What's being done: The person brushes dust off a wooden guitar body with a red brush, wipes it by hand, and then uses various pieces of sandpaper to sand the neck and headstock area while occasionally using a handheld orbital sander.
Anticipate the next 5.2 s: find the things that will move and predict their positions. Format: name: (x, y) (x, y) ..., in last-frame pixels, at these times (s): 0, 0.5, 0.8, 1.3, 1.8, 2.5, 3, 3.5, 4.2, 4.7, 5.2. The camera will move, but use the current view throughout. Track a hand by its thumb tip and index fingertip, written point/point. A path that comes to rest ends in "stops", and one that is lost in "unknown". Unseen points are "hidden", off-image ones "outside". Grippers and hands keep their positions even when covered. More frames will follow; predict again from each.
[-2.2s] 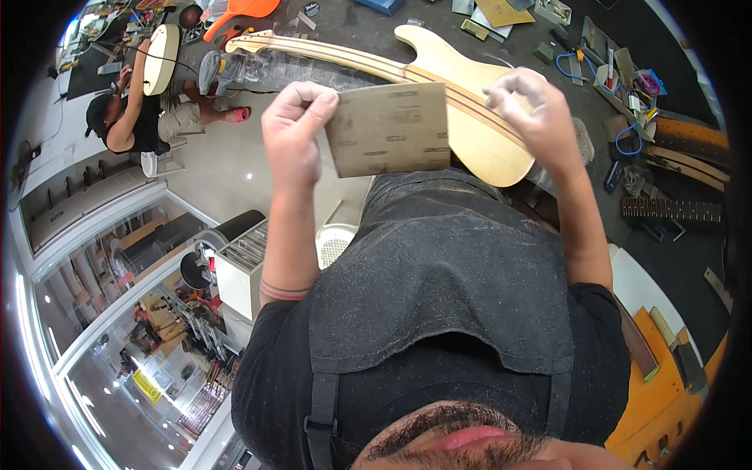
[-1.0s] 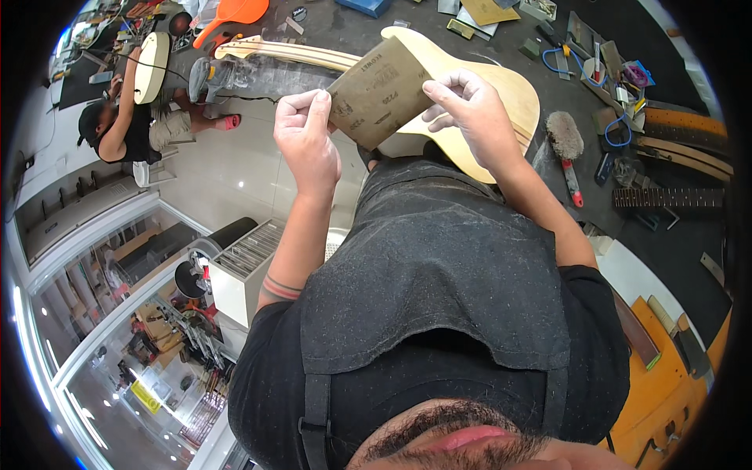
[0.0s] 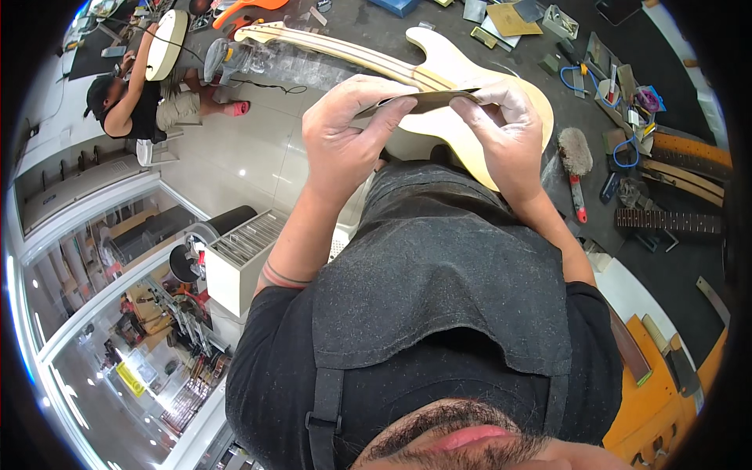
dark sandpaper sheet: (425, 101) (434, 88) (436, 109) (448, 105) (440, 116) (421, 142) (420, 123) (418, 128) (420, 122) stops
left hand: (408, 103)/(402, 93) (409, 106)/(368, 47) (372, 111)/(403, 73) (409, 137)/(415, 80) (402, 121)/(416, 100) (398, 108)/(411, 85) (410, 89)/(406, 83) (413, 89)/(410, 89) (399, 87)/(397, 71) (410, 95)/(407, 86) (413, 104)/(408, 96)
right hand: (457, 107)/(468, 102) (442, 144)/(472, 136) (419, 175)/(421, 156) (422, 160)/(424, 134) (438, 105)/(428, 47) (451, 102)/(452, 91) (432, 134)/(451, 57) (452, 88)/(449, 66) (435, 100)/(432, 73) (432, 99)/(429, 79) (436, 107)/(434, 93)

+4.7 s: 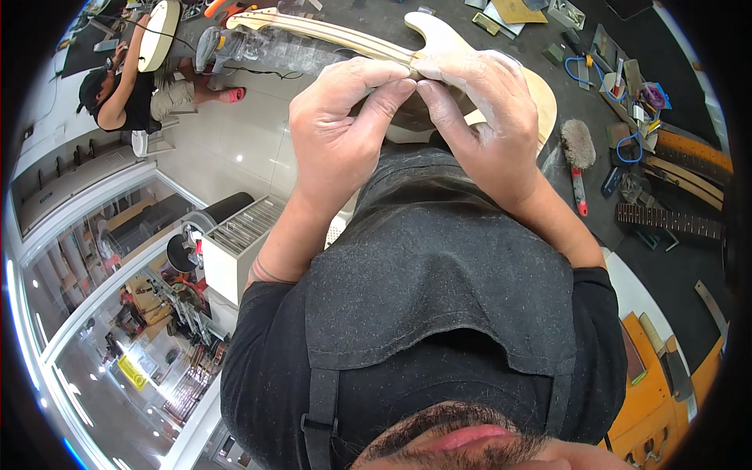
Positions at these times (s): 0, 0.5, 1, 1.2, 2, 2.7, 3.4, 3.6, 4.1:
dark sandpaper sheet: (414, 108) (415, 112) (414, 118) (416, 121) (431, 129) (450, 110) (426, 86) (436, 92) (439, 96)
left hand: (406, 84)/(403, 75) (410, 94)/(404, 86) (410, 99)/(403, 96) (417, 103)/(406, 99) (432, 112)/(425, 103) (403, 104)/(373, 70) (375, 80)/(360, 55) (388, 80)/(372, 49) (408, 92)/(387, 48)
right hand: (430, 88)/(427, 67) (434, 97)/(432, 83) (431, 99)/(428, 89) (433, 98)/(433, 91) (451, 105)/(447, 92) (512, 71)/(503, 61) (448, 94)/(451, 53) (469, 90)/(463, 52) (470, 94)/(469, 59)

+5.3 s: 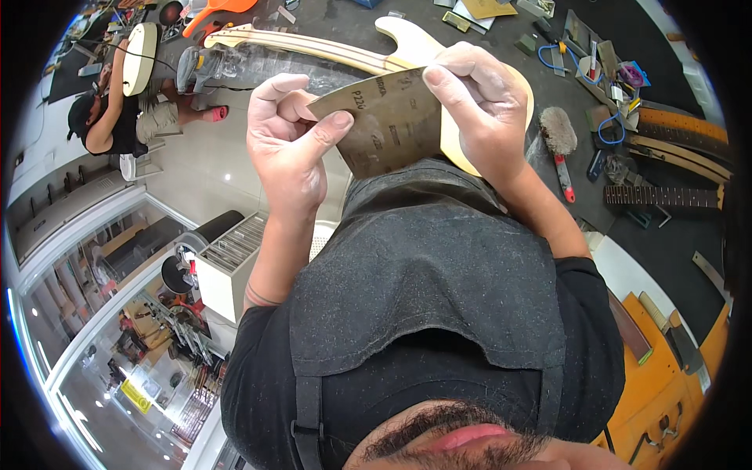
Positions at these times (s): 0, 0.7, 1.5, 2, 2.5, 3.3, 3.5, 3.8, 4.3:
dark sandpaper sheet: (385, 121) (381, 109) (387, 127) (369, 136) (293, 177) (193, 250) (186, 258) (185, 264) (187, 243)
left hand: (349, 115)/(303, 75) (339, 107)/(296, 74) (370, 109)/(365, 89) (352, 114)/(336, 117) (280, 166)/(265, 170) (166, 246)/(167, 249) (176, 248)/(175, 250) (159, 251)/(161, 251) (163, 234)/(165, 235)
right hand: (428, 73)/(428, 74) (409, 79)/(420, 36) (388, 104)/(394, 91) (373, 127)/(377, 111) (305, 167)/(305, 160) (206, 230)/(192, 225) (186, 252)/(179, 249) (197, 244)/(194, 247) (187, 221)/(183, 214)

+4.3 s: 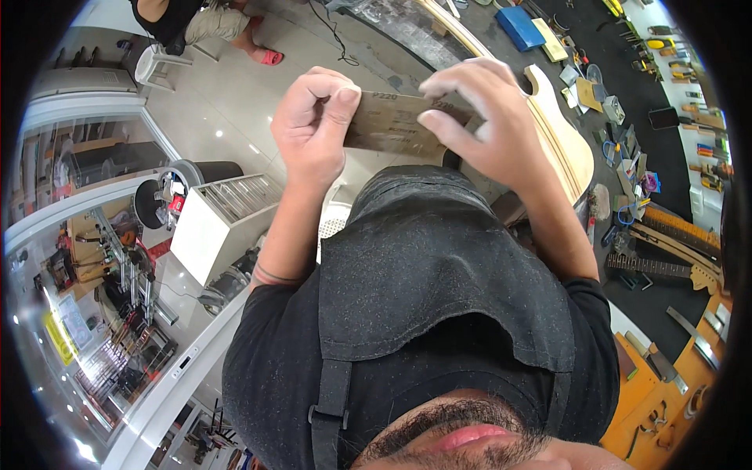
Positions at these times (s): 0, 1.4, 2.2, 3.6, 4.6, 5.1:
dark sandpaper sheet: (396, 123) (485, 129) (427, 98) (451, 153) (537, 120) (587, 121)
left hand: (352, 89)/(349, 93) (375, 84)/(371, 81) (389, 62)/(393, 62) (469, 113)/(479, 107) (560, 81)/(555, 86) (606, 92)/(603, 96)
right hand: (436, 100)/(442, 89) (520, 118)/(524, 117) (478, 129)/(480, 95) (491, 111)/(493, 105) (563, 95)/(560, 90) (609, 106)/(605, 100)

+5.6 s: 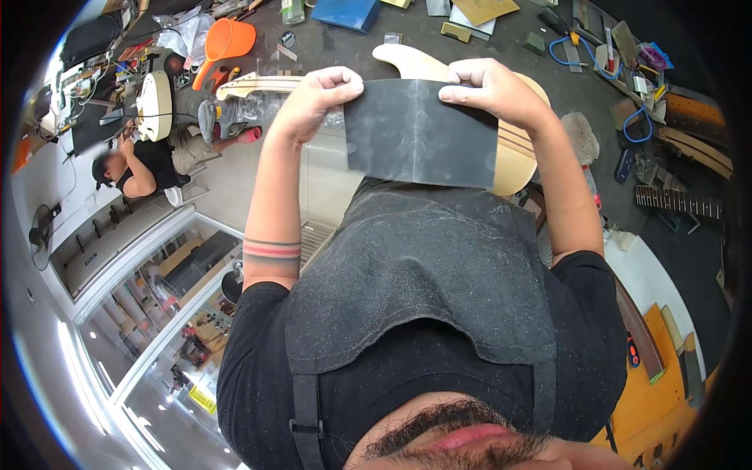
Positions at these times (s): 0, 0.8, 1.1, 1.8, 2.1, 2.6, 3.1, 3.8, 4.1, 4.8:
dark sandpaper sheet: (421, 132) (444, 120) (433, 99) (480, 103) (502, 98) (536, 92) (473, 95) stops
dark sandpaper half-sheet: hidden (373, 113) (370, 99) (414, 92) (434, 89) outside outside stops
gray handheld orbital sander: (210, 119) (210, 119) (210, 119) (210, 119) (210, 119) (210, 119) (216, 117) (218, 130) (192, 131) (199, 122)
left hand: (358, 83)/(359, 88) (355, 83)/(358, 86) (349, 80)/(351, 76) (429, 88)/(437, 102) (419, 99)/(412, 77) (465, 18)/outside (225, 109)/(209, 102) (194, 152)/(200, 144) (181, 151)/(185, 141) (178, 152)/(179, 138)
right hand: (441, 97)/(439, 94) (458, 95)/(458, 96) (432, 108)/(429, 106) (481, 115)/(471, 105) (503, 110)/(498, 104) (542, 102)/(542, 91) (530, 111)/(539, 95) (244, 149)/(248, 142) (183, 131)/(193, 130) (185, 116)/(192, 114)

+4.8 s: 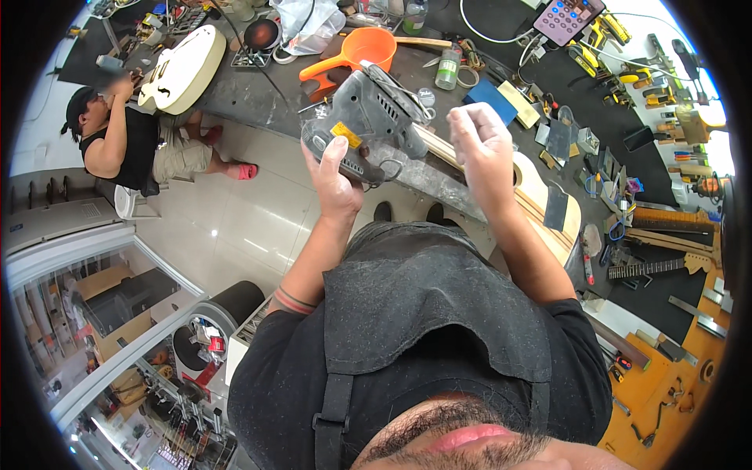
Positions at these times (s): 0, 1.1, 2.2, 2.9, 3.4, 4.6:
gray handheld orbital sander: (368, 121) (438, 142) (485, 196) (495, 206) (506, 219) (517, 215)
left hand: (336, 138)/(326, 121) (391, 168)/(361, 121) (437, 168)/(451, 151) (434, 175)/(448, 162) (432, 187)/(450, 171) (433, 181)/(442, 164)
right hand: (452, 114)/(449, 117) (474, 153)/(469, 133) (483, 161)/(478, 136) (489, 126)/(476, 136) (472, 114)/(465, 131) (495, 164)/(497, 156)

